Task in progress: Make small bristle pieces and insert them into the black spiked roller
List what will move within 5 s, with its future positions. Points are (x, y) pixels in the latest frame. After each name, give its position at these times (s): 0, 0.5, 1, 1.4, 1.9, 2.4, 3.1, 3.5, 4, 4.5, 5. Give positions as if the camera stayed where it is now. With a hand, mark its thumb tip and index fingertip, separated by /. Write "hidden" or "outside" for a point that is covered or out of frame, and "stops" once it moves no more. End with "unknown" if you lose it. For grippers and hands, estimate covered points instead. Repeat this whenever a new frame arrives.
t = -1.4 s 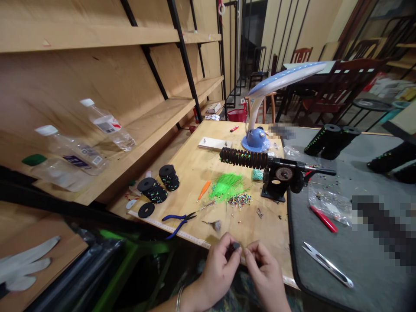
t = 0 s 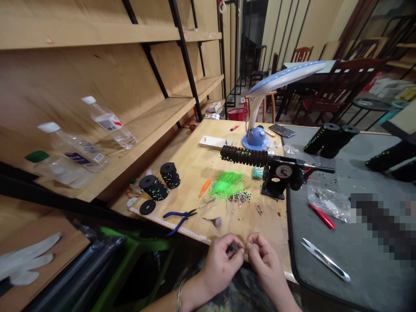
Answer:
small gray-handled threading needle: (234, 247) (228, 232) (219, 227) (232, 232) (231, 235) (245, 240) (240, 213) (239, 217) (237, 222) (235, 228) (224, 227)
left hand: (244, 250)/(245, 253) (233, 231)/(239, 231) (229, 230)/(232, 229) (248, 237)/(247, 240) (249, 245)/(249, 237) (258, 241)/(259, 246) (250, 214)/(251, 218) (258, 214)/(261, 215) (254, 214)/(258, 216) (252, 234)/(246, 234) (242, 230)/(235, 231)
right hand: (248, 241)/(248, 248) (245, 250)/(247, 262) (254, 246)/(257, 260) (255, 247)/(256, 257) (256, 245)/(258, 257) (267, 247)/(264, 219) (287, 231)/(284, 239) (300, 234)/(294, 241) (297, 239)/(290, 247) (255, 240)/(253, 251) (243, 235)/(239, 246)

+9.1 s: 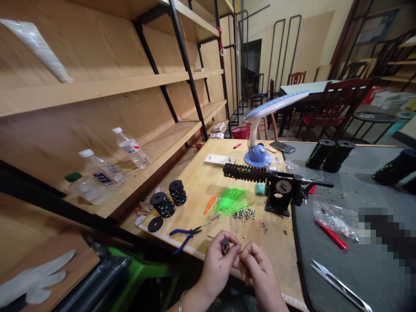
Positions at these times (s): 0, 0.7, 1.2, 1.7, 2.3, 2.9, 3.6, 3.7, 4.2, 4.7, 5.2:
small gray-handled threading needle: (226, 244) (226, 243) (227, 244) (233, 252) (219, 234) (211, 260) (211, 262) (211, 263) (211, 264) (219, 249) (235, 242)
left hand: (241, 243)/(236, 245) (241, 243)/(237, 245) (241, 245)/(239, 247) (235, 249)/(240, 250) (233, 232)/(232, 241) (225, 263)/(217, 270) unknown
right hand: (242, 247)/(241, 263) (242, 247)/(242, 262) (243, 245)/(242, 259) (243, 246)/(243, 255) (239, 250)/(240, 258) (248, 232)/(244, 233) (261, 203)/(253, 201) (255, 222)/(243, 216) unknown

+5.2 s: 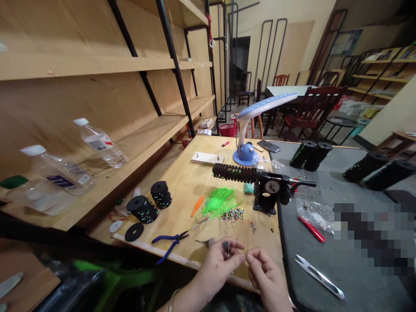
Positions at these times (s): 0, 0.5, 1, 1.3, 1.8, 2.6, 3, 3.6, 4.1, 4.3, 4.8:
small gray-handled threading needle: (226, 246) (224, 237) (223, 240) (222, 238) (230, 238) (235, 247) (229, 244) (228, 245) (229, 248) (230, 250) (233, 255)
left hand: (247, 254)/(243, 248) (242, 238)/(237, 245) (236, 237)/(237, 244) (237, 238)/(236, 245) (238, 243)/(233, 244) (244, 251)/(237, 256) (240, 247)/(234, 253) (233, 248)/(233, 252) (232, 250)/(233, 254) (231, 251)/(233, 255) (228, 253)/(238, 254)
right hand: (249, 253)/(246, 263) (241, 252)/(239, 262) (242, 246)/(242, 224) (235, 244)/(235, 251) (245, 244)/(245, 255) (241, 244)/(241, 253) (241, 248)/(241, 259) stops

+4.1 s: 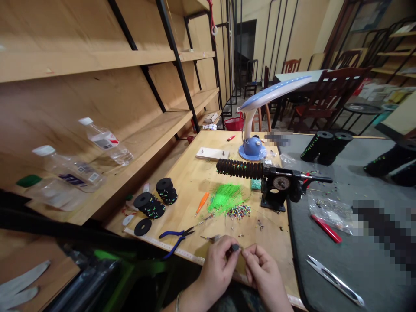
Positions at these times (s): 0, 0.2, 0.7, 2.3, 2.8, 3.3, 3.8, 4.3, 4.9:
small gray-handled threading needle: (235, 247) (236, 249) (239, 254) (230, 249) (227, 250) (230, 247) (231, 250) (231, 252) (234, 256)

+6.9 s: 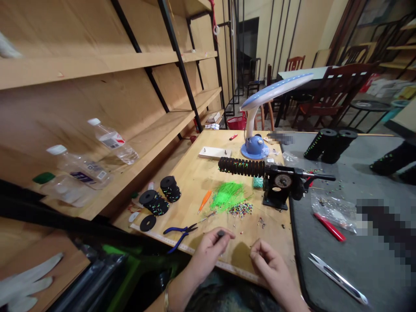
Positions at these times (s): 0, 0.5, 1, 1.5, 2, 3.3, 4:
small gray-handled threading needle: (221, 233) (222, 241) (221, 255) (193, 219) hidden (194, 207) (194, 207)
thin needle tool with orange tip: (210, 215) (210, 215) (210, 215) (210, 215) (210, 215) (225, 241) (228, 246)
left hand: (231, 236)/(233, 235) (240, 248)/(239, 251) (232, 256)/(234, 261) (194, 222)/(199, 213) (194, 219)/(198, 207) (231, 242)/(227, 244) (237, 247)/(233, 249)
right hand: (249, 249)/(254, 259) (245, 248)/(249, 259) (234, 262)/(227, 246) (240, 253)/(243, 264) (248, 244)/(247, 254) (244, 243)/(243, 252) (239, 251)/(241, 263)

